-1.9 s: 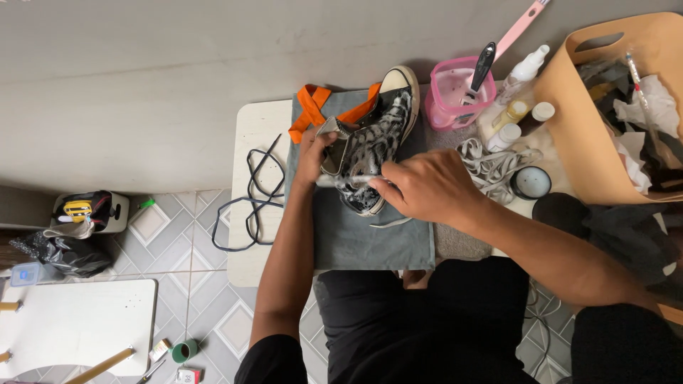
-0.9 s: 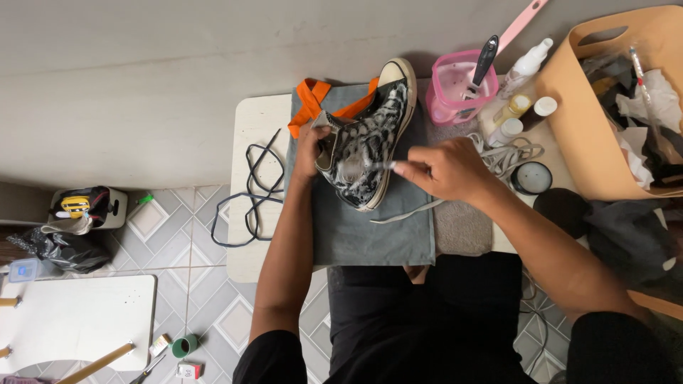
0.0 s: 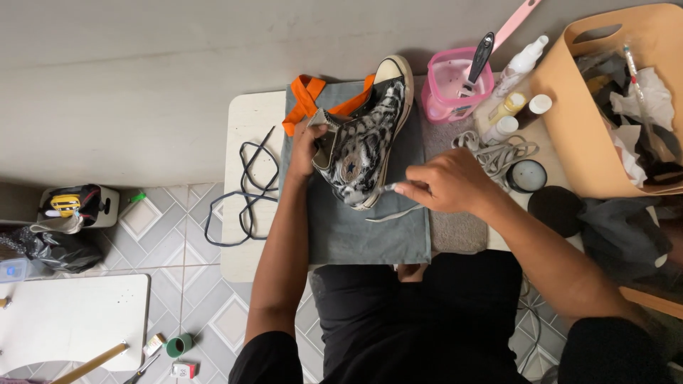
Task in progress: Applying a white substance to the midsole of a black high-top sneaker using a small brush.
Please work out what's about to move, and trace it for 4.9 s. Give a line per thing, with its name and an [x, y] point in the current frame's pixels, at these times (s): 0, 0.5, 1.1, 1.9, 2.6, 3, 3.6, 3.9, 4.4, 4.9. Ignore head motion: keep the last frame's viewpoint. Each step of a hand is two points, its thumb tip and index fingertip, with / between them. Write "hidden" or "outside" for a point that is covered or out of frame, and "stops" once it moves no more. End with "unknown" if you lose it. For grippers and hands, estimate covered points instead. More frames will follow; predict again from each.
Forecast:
black high-top sneaker: [363, 137] [360, 136] [346, 137] [345, 139] [348, 137] [353, 138] [361, 138] [370, 140] stops
small clear toothbrush: [382, 189] [396, 200] [401, 155] [404, 133] [403, 120] [407, 106] [421, 97] [425, 105] [423, 108] [432, 105]
left hand: [329, 127]/[328, 133] [316, 127]/[317, 133] [299, 129]/[303, 132] [299, 129]/[304, 130] [295, 124]/[297, 129] [295, 127]/[303, 127] [311, 136]/[317, 129] [340, 150]/[350, 135] stops
right hand: [399, 187]/[430, 188] [409, 192]/[432, 211] [414, 168]/[432, 188] [420, 143]/[435, 165] [425, 122]/[442, 142] [427, 108]/[445, 128] [437, 110]/[450, 129] [442, 111]/[456, 127] [443, 104]/[457, 119] [452, 108]/[463, 124]

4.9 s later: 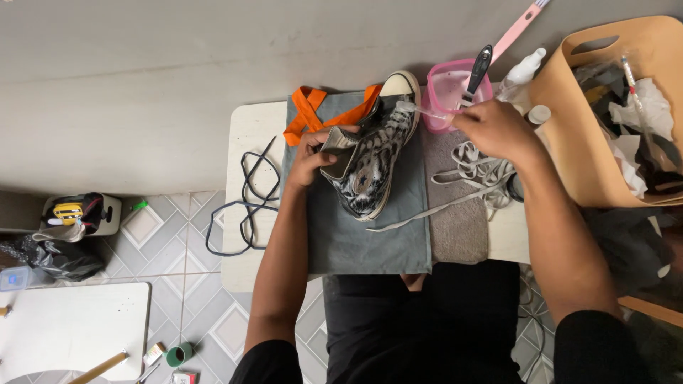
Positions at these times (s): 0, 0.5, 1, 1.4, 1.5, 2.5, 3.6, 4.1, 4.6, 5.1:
black high-top sneaker: [374, 149] [369, 145] [369, 145] [372, 143] [370, 146] [357, 148] [348, 150] [349, 153] [356, 151] [358, 151]
small clear toothbrush: [431, 113] [420, 129] [385, 153] [375, 167] [386, 156] [398, 175] [406, 138] [405, 135] [422, 100] [414, 109]
left hand: [342, 160]/[351, 146] [342, 159]/[349, 146] [345, 159]/[347, 147] [346, 158]/[348, 145] [345, 158]/[349, 145] [316, 152]/[320, 145] [311, 149]/[314, 144] [308, 150]/[317, 140] [318, 154]/[329, 142] [322, 155]/[330, 140]
right hand: [451, 117]/[462, 132] [438, 143]/[443, 162] [399, 176]/[402, 201] [393, 183]/[396, 207] [396, 182]/[396, 202] [421, 174]/[433, 195] [417, 158]/[425, 178] [433, 133]/[444, 152] [437, 109]/[455, 129] [429, 109]/[447, 130]

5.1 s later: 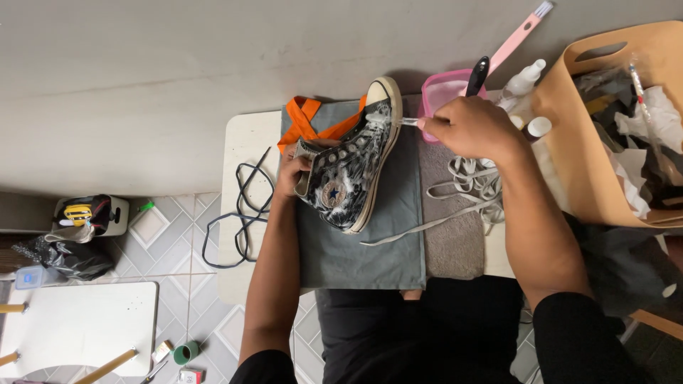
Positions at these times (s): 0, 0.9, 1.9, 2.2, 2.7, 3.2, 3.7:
small clear toothbrush: [408, 122] [376, 147] [337, 192] [332, 172] [336, 173] [341, 149] [361, 181]
left hand: [314, 168]/[323, 152] [306, 163]/[318, 148] [318, 156]/[320, 153] [317, 154]/[316, 159] [312, 155]/[314, 156] [313, 159]/[313, 156] [311, 162]/[309, 159]
right hand: [423, 122]/[442, 142] [397, 149]/[432, 165] [352, 182]/[382, 186] [351, 174]/[379, 179] [357, 167]/[382, 174] [365, 149]/[390, 163] [379, 179]/[415, 174]

